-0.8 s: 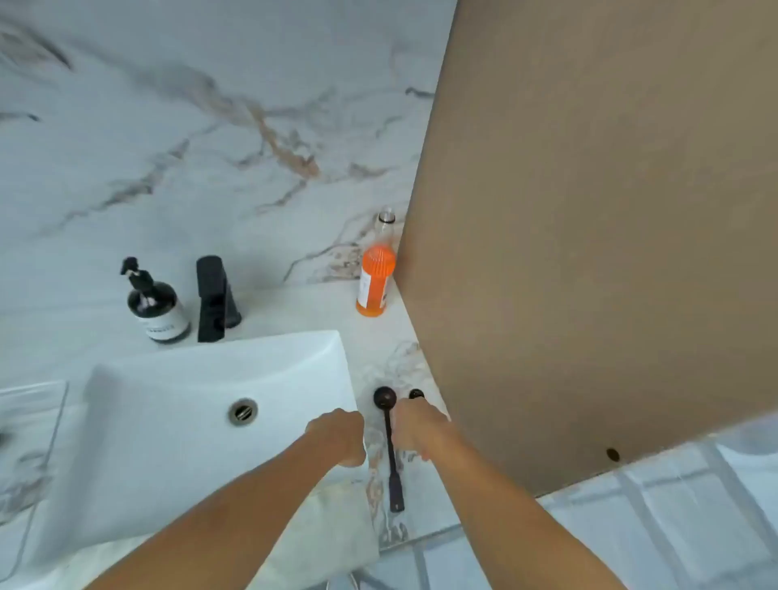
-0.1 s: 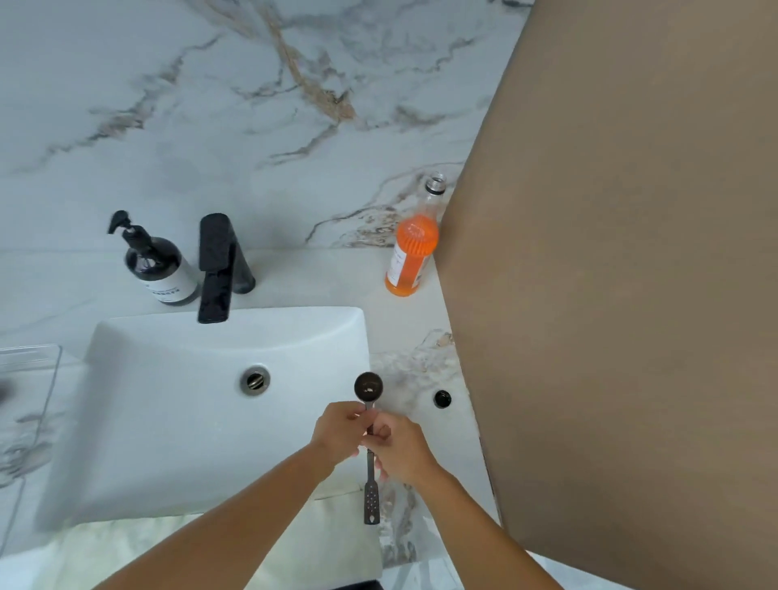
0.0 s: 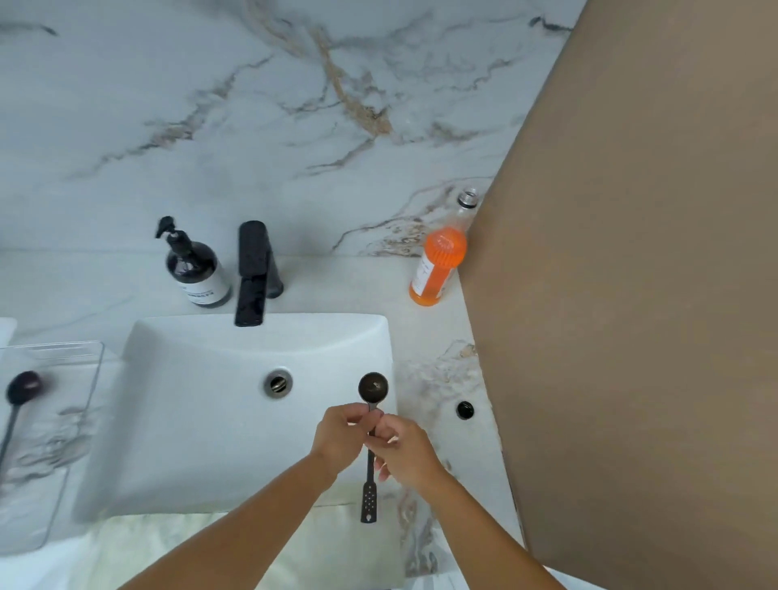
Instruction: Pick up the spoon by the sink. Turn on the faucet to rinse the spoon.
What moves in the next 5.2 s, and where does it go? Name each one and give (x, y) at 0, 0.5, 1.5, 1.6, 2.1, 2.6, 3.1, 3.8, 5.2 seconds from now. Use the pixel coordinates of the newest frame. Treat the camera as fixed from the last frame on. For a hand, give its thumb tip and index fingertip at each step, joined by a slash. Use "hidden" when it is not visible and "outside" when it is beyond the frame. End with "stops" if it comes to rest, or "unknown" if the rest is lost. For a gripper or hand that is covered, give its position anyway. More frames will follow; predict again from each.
dark brown measuring spoon with perforated handle: (371, 448) (235, 430) (234, 412) (234, 410) (232, 405) (233, 400) (241, 400) (233, 406) (236, 416)
left hand: (375, 414)/(383, 428) (250, 394)/(252, 403) (247, 375)/(249, 387) (247, 372)/(249, 384) (245, 367)/(249, 381) (245, 357)/(257, 369) (251, 355)/(260, 371) (251, 351)/(253, 363) (247, 359)/(264, 370)
right hand: (367, 440)/(374, 445) (260, 276)/(261, 285) (252, 254)/(259, 254) (252, 252)/(259, 255) (295, 299)/(294, 308) (251, 350)/(244, 343) (261, 338)/(258, 345) (258, 345)/(260, 338) (292, 321)/(286, 319)

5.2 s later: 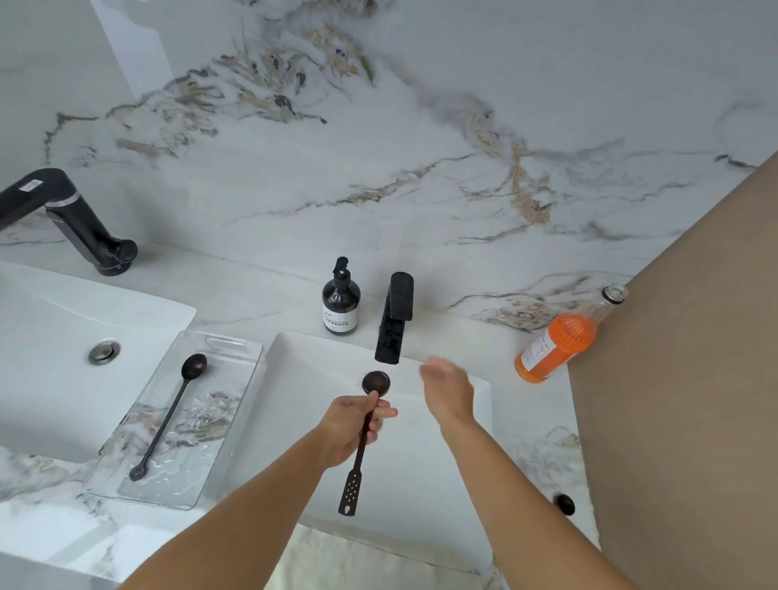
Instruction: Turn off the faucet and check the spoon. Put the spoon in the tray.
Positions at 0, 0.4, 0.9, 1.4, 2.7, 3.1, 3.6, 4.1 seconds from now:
dark brown measuring spoon with perforated handle: (362, 443) (391, 442) (442, 338) (441, 343) (318, 397) (187, 393) (204, 404) (207, 410)
left hand: (378, 392)/(390, 406) (406, 404)/(416, 419) (440, 349)/(459, 362) (440, 367)/(444, 369) (308, 446)/(305, 458) (180, 439)/(180, 442) (188, 444)/(166, 450) (185, 445)/(177, 445)
right hand: (427, 369)/(419, 365) (415, 381)/(405, 378) (460, 311)/(447, 290) (451, 343)/(444, 332) (307, 407)/(312, 403) (184, 382)/(201, 377) (202, 395)/(221, 392) (218, 394)/(227, 389)

